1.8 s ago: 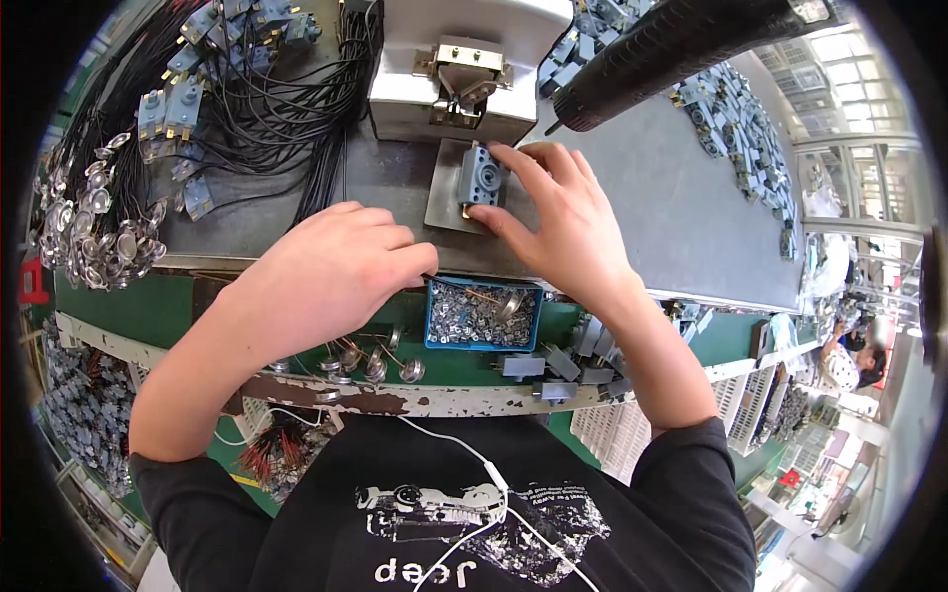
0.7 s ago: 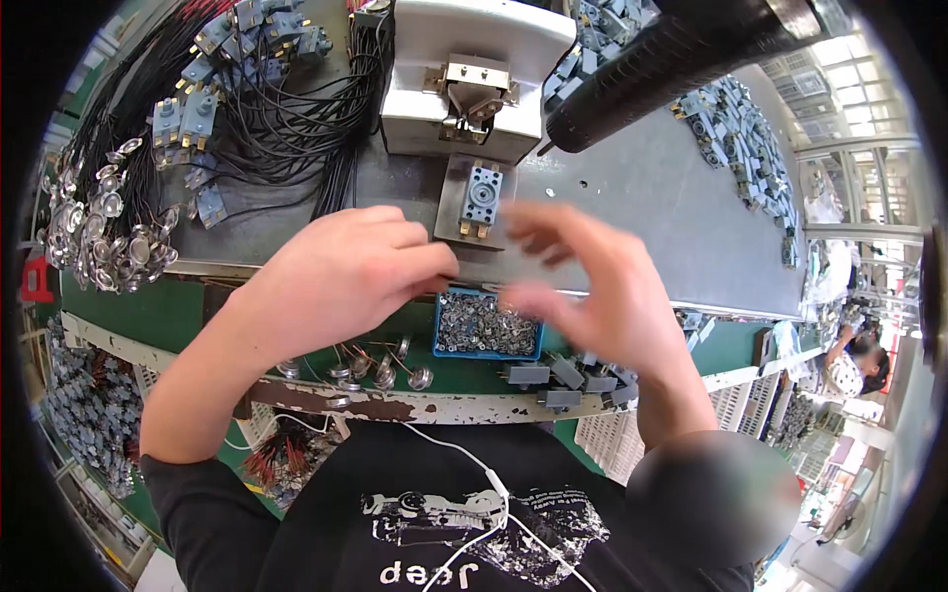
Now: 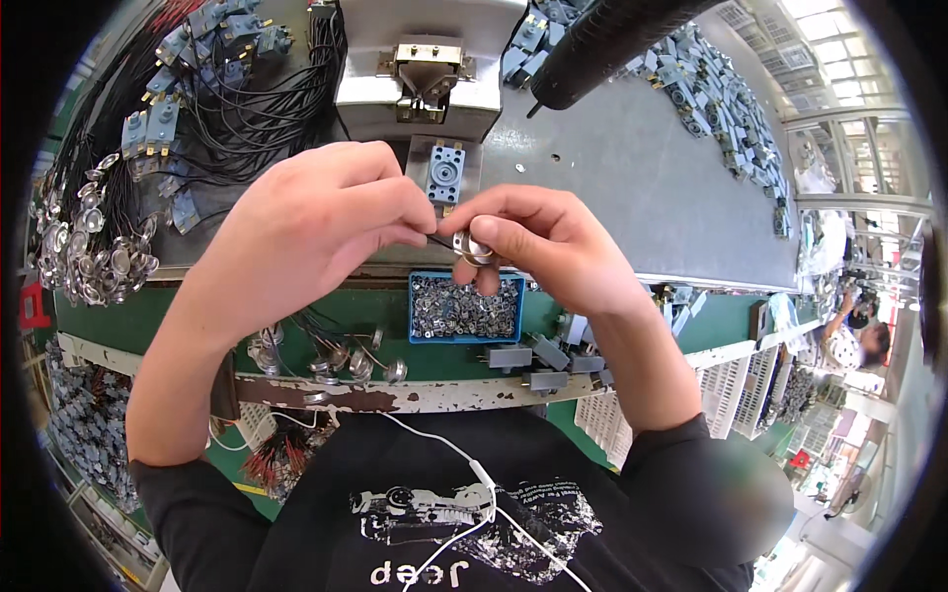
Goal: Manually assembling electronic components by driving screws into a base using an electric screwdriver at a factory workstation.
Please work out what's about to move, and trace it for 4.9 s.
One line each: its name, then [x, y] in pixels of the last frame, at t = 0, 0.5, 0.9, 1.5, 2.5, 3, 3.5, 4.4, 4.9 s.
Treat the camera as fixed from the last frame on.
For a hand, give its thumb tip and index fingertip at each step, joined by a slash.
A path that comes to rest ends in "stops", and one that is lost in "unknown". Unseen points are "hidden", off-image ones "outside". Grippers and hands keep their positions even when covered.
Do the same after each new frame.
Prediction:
black electric screwdriver: [615, 37] [615, 37] [615, 37] [635, 38] outside [559, 5] [580, 11] [551, 8] [530, 18]
metal disc capsule with black lead: [474, 246] [485, 233] [433, 240] [446, 177] [442, 181] [446, 180] [447, 182] [439, 181] [439, 188]
left hand: [395, 233]/[413, 224] [405, 241]/[431, 234] [406, 279]/[425, 248] [418, 191]/[429, 176] [432, 204]/[427, 184] [426, 199]/[431, 178] [419, 200]/[433, 176] [428, 201]/[426, 182] [430, 206]/[429, 187]
right hand: [486, 223]/[454, 214] [476, 262]/[463, 203] [472, 241]/[466, 210] outside unknown

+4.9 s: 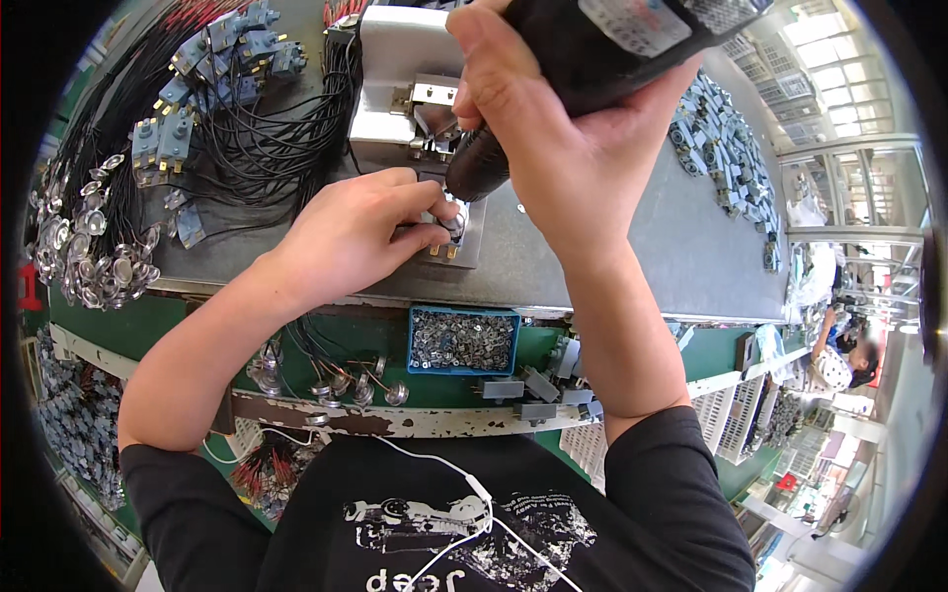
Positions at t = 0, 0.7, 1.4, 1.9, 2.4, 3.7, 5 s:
black electric screwdriver: [555, 71] [654, 108] [495, 22] [619, 101] [651, 132] [562, 104] [660, 76]
blue-grey switch base: [450, 225] [450, 225] [450, 225] [450, 225] [450, 225] [450, 225] [438, 242]
metal disc capsule with black lead: [452, 225] [456, 217] [456, 217] [456, 217] [456, 217] hidden [434, 248]
left hand: [440, 240]/[440, 220] [435, 362]/[440, 358] [455, 361]/[463, 351] [434, 239]/[434, 228] [444, 238]/[438, 210] [437, 237]/[418, 209] [426, 265]/[449, 222]
right hand: [443, 64]/outside [622, 29]/outside outside outside [511, 25]/outside [434, 98]/outside [706, 40]/outside

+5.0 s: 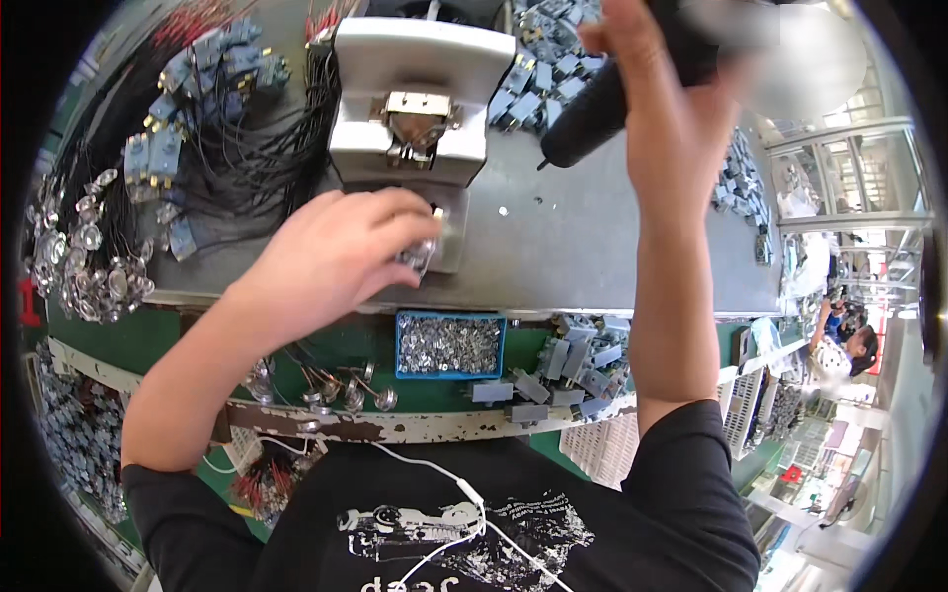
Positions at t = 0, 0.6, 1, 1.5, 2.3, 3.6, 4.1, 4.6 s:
black electric screwdriver: [637, 74] [612, 46] stops
blue-grey switch base: hidden [573, 150] [485, 246] [438, 229] stops
metal disc capsule with black lead: [385, 400] [385, 400] [385, 400] [456, 381] [469, 370] [499, 253] [460, 303] [472, 315]
left hand: [410, 272]/[430, 229] [228, 112]/[239, 78] [316, 338]/[314, 329] [355, 342]/[367, 329] [358, 338]/[372, 320] [402, 283]/[416, 257] [399, 299]/[400, 286] [394, 303]/[420, 302]
right hand: [674, 32]/outside [576, 162]/[580, 131] [523, 242]/[493, 219] [469, 231]/[436, 215] [449, 258]/[438, 214] [486, 282]/[503, 215] [483, 271]/[458, 247] [466, 339]/[440, 289]

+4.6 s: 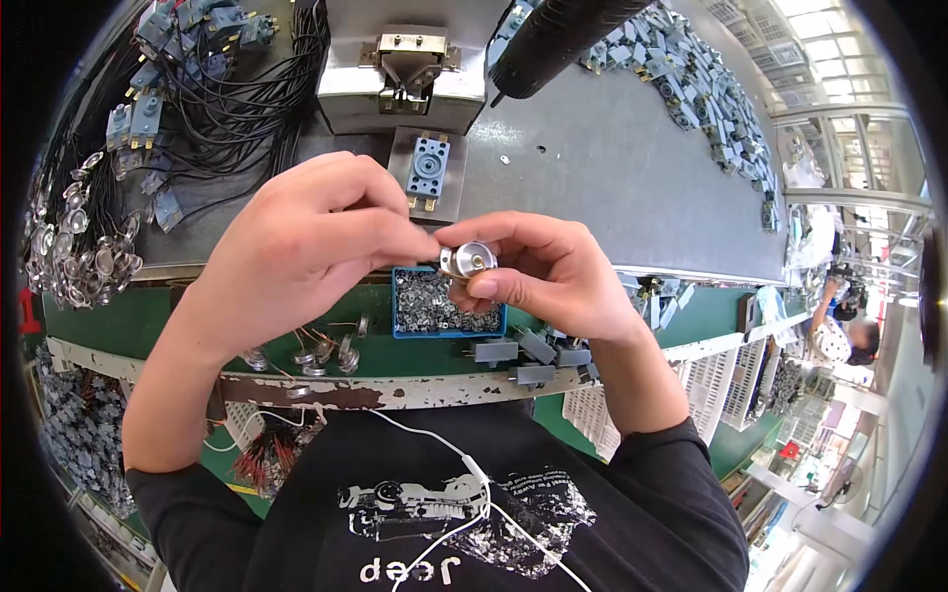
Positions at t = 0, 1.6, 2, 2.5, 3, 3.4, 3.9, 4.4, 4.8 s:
black electric screwdriver: [570, 27] [567, 22] outside outside [554, 8] [531, 1] [602, 10] [633, 45] [638, 28]
metal disc capsule with black lead: [471, 262] [423, 174] [427, 172] [439, 174] [436, 172] stops
left hand: [386, 255]/[413, 251] [400, 190]/[407, 169] [410, 187]/[409, 169] [418, 194]/[416, 174] [418, 194]/[419, 167] [411, 198]/[411, 167] [417, 187]/[412, 164] [431, 193]/[410, 168] [434, 179]/[413, 165]
right hand: [465, 291]/[436, 238] outside unknown

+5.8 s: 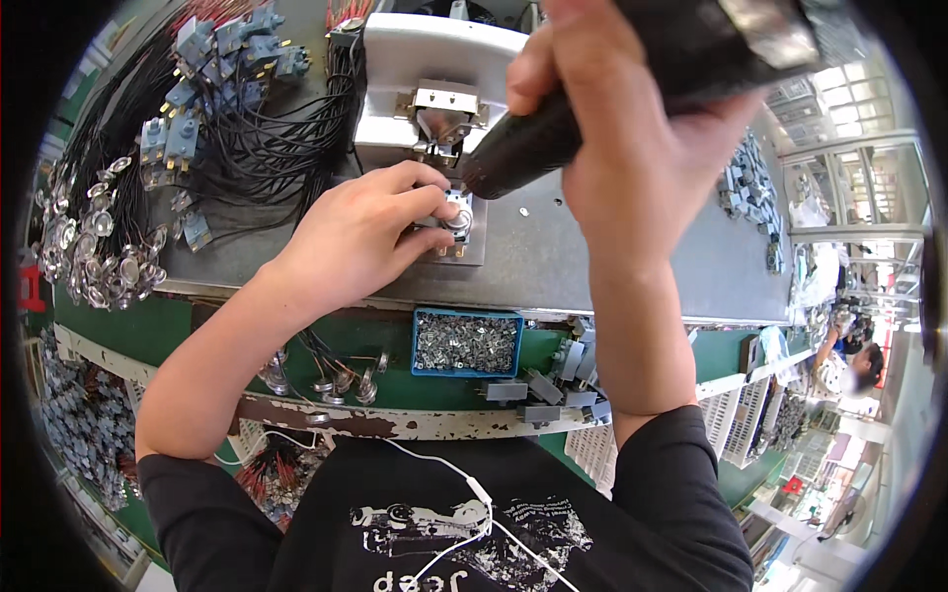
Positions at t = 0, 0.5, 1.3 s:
black electric screwdriver: [630, 81] [599, 72] [495, 127]
right hand: [528, 11]/outside [479, 39]/[538, 10] [447, 28]/outside

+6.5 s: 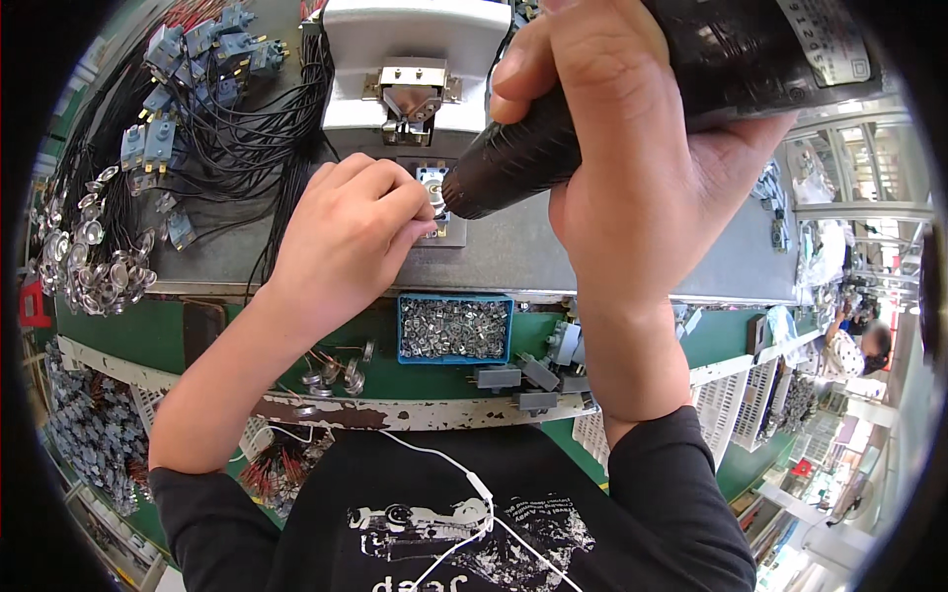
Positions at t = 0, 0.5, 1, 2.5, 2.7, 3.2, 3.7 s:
black electric screwdriver: hidden hidden [515, 57] [614, 37] stops
blue-grey switch base: [432, 200] [432, 200] [432, 200] [201, 80] [120, 154] [112, 161] [112, 161]
left hand: [419, 224]/[413, 213] [428, 222]/[421, 191] [423, 224]/[418, 182] [185, 151]/[183, 104] [102, 175]/[92, 139] [255, 321]/[259, 306] [263, 333]/[271, 323]

